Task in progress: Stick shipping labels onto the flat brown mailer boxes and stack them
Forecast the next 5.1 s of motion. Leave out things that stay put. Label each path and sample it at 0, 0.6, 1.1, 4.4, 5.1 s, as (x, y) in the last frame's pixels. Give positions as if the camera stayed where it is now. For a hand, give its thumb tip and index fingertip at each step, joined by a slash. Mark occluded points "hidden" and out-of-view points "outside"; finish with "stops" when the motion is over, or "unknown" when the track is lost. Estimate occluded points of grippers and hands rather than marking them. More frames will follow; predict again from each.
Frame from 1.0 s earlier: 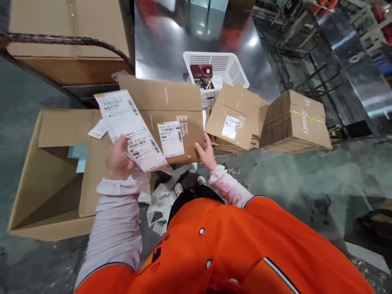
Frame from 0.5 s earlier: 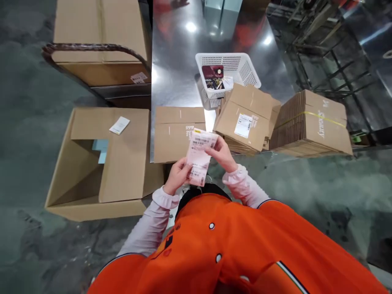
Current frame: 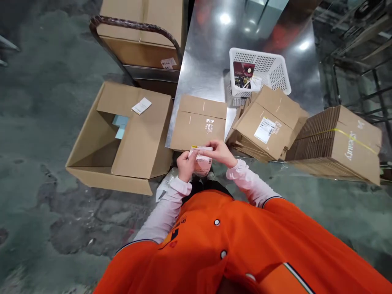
strip of shipping labels: (202, 158) (194, 174) hidden (201, 154) (196, 155)
left hand: (197, 151)/(193, 161) (193, 186)/(193, 180) unknown
right hand: (198, 153)/(201, 152) (193, 127)/(196, 114) (216, 142)/(224, 138) (197, 155)/(196, 149) (200, 123)/(202, 121)

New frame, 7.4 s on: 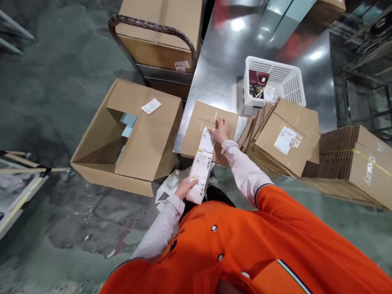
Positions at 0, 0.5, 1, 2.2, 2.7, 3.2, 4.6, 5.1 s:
strip of shipping labels: (201, 171) (203, 153) (205, 127) (203, 165) (186, 156) (191, 126) (199, 181) (198, 142)
flat brown mailer box: (209, 132) (212, 133) (262, 118) (296, 139) (296, 139) (296, 139) hidden hidden
flat brown mailer box: hidden hidden (210, 133) (210, 133) (210, 133) (216, 117) (298, 140) (298, 140)
right hand: (208, 128)/(214, 119) (223, 153)/(226, 147) (296, 149)/(302, 142) (210, 132)/(212, 131) (201, 171)/(197, 162) (247, 145)/(253, 137) (203, 134)/(209, 121) (224, 152)/(231, 147)

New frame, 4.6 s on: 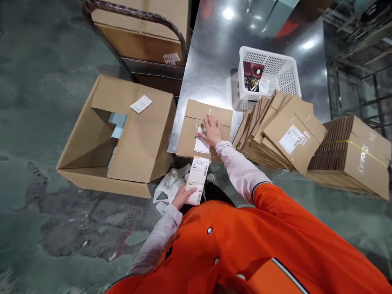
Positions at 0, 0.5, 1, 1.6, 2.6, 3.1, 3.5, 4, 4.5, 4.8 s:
strip of shipping labels: (197, 180) (194, 141) (193, 140) (209, 175) (198, 164) (182, 148) (191, 152) (207, 159) (189, 164) (183, 160)
flat brown mailer box: (205, 131) (205, 130) (291, 113) (289, 129) (289, 129) (289, 129) (289, 129) hidden hidden hidden
flat brown mailer box: hidden hidden (205, 131) (205, 131) (205, 131) (205, 131) (206, 114) (293, 132) stops
left hand: (192, 179)/(194, 179) (192, 131)/(191, 130) (196, 137)/(193, 137) (211, 170)/(208, 167) (203, 173)/(200, 169) (183, 142)/(182, 142) unknown
right hand: (198, 131)/(204, 117) (222, 149)/(228, 144) (310, 142)/(321, 135) (208, 178)/(209, 177) (205, 128)/(208, 126) (210, 156)/(214, 148) (234, 144)/(241, 137) (225, 151)/(232, 138) (192, 151)/(194, 151) (198, 127)/(200, 128)

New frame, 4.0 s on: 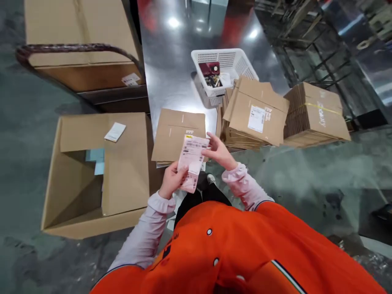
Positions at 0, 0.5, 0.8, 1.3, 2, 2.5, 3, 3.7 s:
strip of shipping labels: (192, 161) (179, 172) (174, 170) (171, 187) (160, 165) (170, 157) (162, 155) (183, 164)
flat brown mailer box: (178, 136) (178, 136) (178, 136) (178, 136) (189, 122) (182, 141) (223, 104) (258, 111)
left hand: (188, 165)/(187, 162) (177, 163)/(175, 168) (174, 179)/(173, 179) (170, 191)/(170, 191) (159, 174)/(160, 173) (171, 159)/(170, 159) (166, 163)/(164, 161) (186, 175)/(184, 173)
right hand: (205, 148)/(209, 134) (178, 158)/(179, 158) (178, 135)/(180, 136) (179, 136)/(180, 137) (181, 152)/(181, 140) (203, 144)/(207, 138) (253, 127)/(254, 119) (194, 170)/(192, 157)

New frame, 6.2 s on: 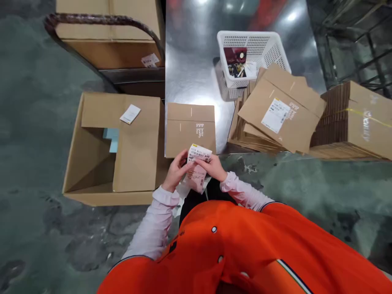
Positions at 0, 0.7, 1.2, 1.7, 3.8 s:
strip of shipping labels: (198, 163) (189, 161) (171, 162) (146, 129) (165, 130)
flat brown mailer box: (190, 129) (190, 129) (190, 129) (182, 111) (285, 108)
left hand: (196, 164)/(193, 155) (191, 163)/(190, 162) (170, 159)/(172, 162) (150, 135)/(156, 134) (164, 131)/(166, 134)
right hand: (194, 160)/(193, 156) (189, 129)/(192, 126) (192, 167)/(187, 162) (222, 140)/(228, 124) (203, 144)/(210, 135)

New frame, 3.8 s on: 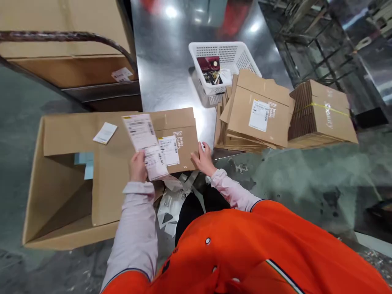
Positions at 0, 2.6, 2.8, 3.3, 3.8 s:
strip of shipping labels: (147, 146) (175, 119) (207, 150) (190, 183) (188, 178)
flat brown mailer box: hidden (255, 89) (265, 107) stops
left hand: (146, 148)/(149, 150) (176, 141)/(180, 138) (210, 172)/(205, 174) (190, 176)/(188, 178) (187, 173)/(186, 176)
right hand: (190, 154)/(195, 143) (292, 125)/(301, 110) (245, 155)/(253, 126) (189, 178)/(189, 177) (186, 171)/(188, 171)

